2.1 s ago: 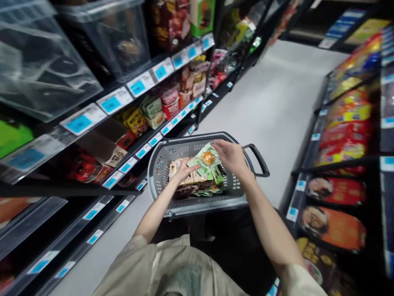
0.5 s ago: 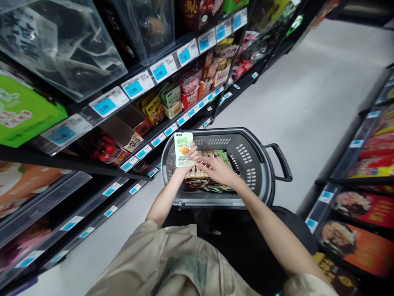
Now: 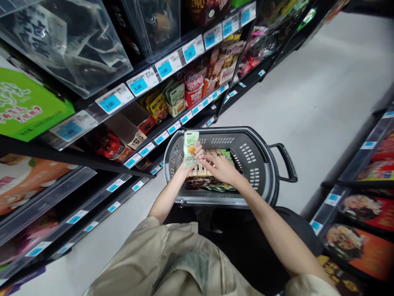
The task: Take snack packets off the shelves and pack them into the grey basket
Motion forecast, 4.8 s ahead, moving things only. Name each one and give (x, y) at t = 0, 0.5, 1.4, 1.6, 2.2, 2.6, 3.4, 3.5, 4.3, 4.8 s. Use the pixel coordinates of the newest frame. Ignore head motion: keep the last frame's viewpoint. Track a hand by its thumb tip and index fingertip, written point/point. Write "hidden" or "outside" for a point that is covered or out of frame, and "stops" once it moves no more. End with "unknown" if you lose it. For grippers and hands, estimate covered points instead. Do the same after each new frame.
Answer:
light green snack packet: (191, 148) (212, 151) (204, 144) (180, 109) (175, 93) (184, 98) (173, 83) (173, 79) hidden hidden
display box of green snack packets: (175, 100) (175, 100) (175, 100) (175, 100) (175, 100) (175, 100) (175, 100) (182, 100) (172, 87) (169, 85)
left hand: (195, 141)/(196, 145) (204, 144)/(205, 144) (207, 146)/(204, 143) (185, 113)/(180, 112) (178, 93)/(178, 93) (177, 104)/(184, 98) (175, 92)/(170, 78) (179, 97)/(179, 90) (183, 103)/(182, 97) (182, 102)/(180, 99)
right hand: (201, 160)/(200, 161) (216, 151)/(216, 147) (219, 150)/(219, 149) (220, 150)/(220, 149) (219, 151)/(219, 151) (219, 151)/(219, 151) (218, 153)/(217, 151) (218, 153)/(217, 151) (215, 157)/(214, 156) (217, 156)/(216, 155)

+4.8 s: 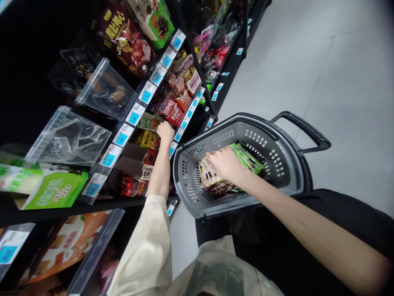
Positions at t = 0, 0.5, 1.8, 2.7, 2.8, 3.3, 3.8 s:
display box of green snack packets: (151, 123) (150, 124) (161, 127) stops
left hand: (167, 128)/(166, 126) (165, 128)/(165, 122) (151, 121)/(148, 115) (191, 139)/(192, 131) (208, 155)/(211, 151) (226, 180)/(228, 178) (242, 187)/(244, 185)
right hand: (209, 161)/(211, 159) (210, 161)/(212, 160) (212, 162)/(211, 161) (223, 147)/(223, 142) (225, 147)/(225, 142) (227, 148)/(230, 142) (223, 148)/(226, 142)

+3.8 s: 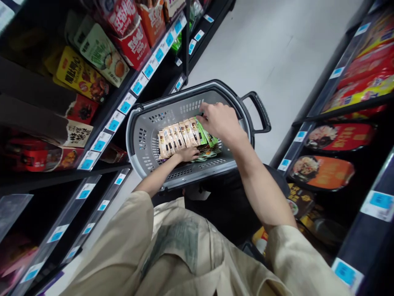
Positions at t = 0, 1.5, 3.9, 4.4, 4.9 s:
bunch of light green snack packets: hidden (174, 124) (168, 107) stops
light green snack packet: hidden hidden hidden (240, 56) (182, 104)
left hand: (198, 157)/(199, 155) (170, 116)/(167, 127) (155, 102)/(166, 100) (153, 100)/(166, 101) (171, 111)/(168, 104)
right hand: (199, 116)/(202, 110) (184, 120)/(192, 119) unknown

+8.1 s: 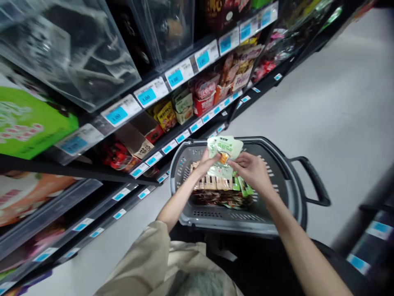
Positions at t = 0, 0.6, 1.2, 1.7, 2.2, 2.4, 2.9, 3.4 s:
display box of green snack packets: (183, 107) (183, 107) (181, 99) (181, 100) (191, 107) (196, 111) (194, 116) (193, 116)
bunch of light green snack packets: (223, 155) (243, 161) (277, 159) (300, 158) (312, 157) (303, 160) (270, 160) (247, 164)
right hand: (224, 162)/(231, 162) (234, 163)/(228, 155) (267, 158)/(258, 146) (291, 156)/(283, 143) (303, 155)/(297, 142) (293, 158)/(283, 146) (262, 153)/(255, 147) (237, 167)/(238, 156)

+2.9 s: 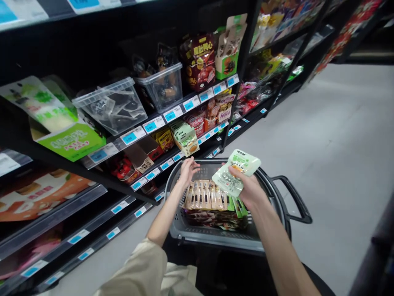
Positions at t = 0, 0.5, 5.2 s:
bunch of light green snack packets: (236, 172) (226, 177) (156, 230)
left hand: (191, 156)/(192, 158) (179, 147)/(192, 141) unknown
right hand: (228, 166)/(227, 163) (217, 179)/(220, 172) (149, 242)/(160, 245)

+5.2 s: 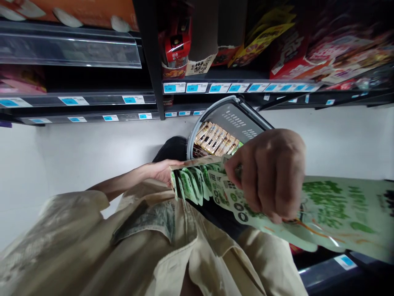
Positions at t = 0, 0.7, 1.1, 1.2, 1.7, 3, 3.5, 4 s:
display box of green snack packets: hidden (190, 182) (190, 180) (189, 183) (187, 181) (200, 174) (197, 175) (198, 178)
bunch of light green snack packets: (308, 210) (235, 193) (234, 191) (229, 199) (232, 194) (231, 184) (228, 184) (232, 197)
right hand: (305, 224)/(290, 219) (237, 205)/(231, 199) (224, 196)/(226, 196) (217, 190)/(220, 200) (243, 199)/(228, 193) (241, 217)/(242, 180) (239, 198)/(238, 184) (244, 190)/(225, 179)

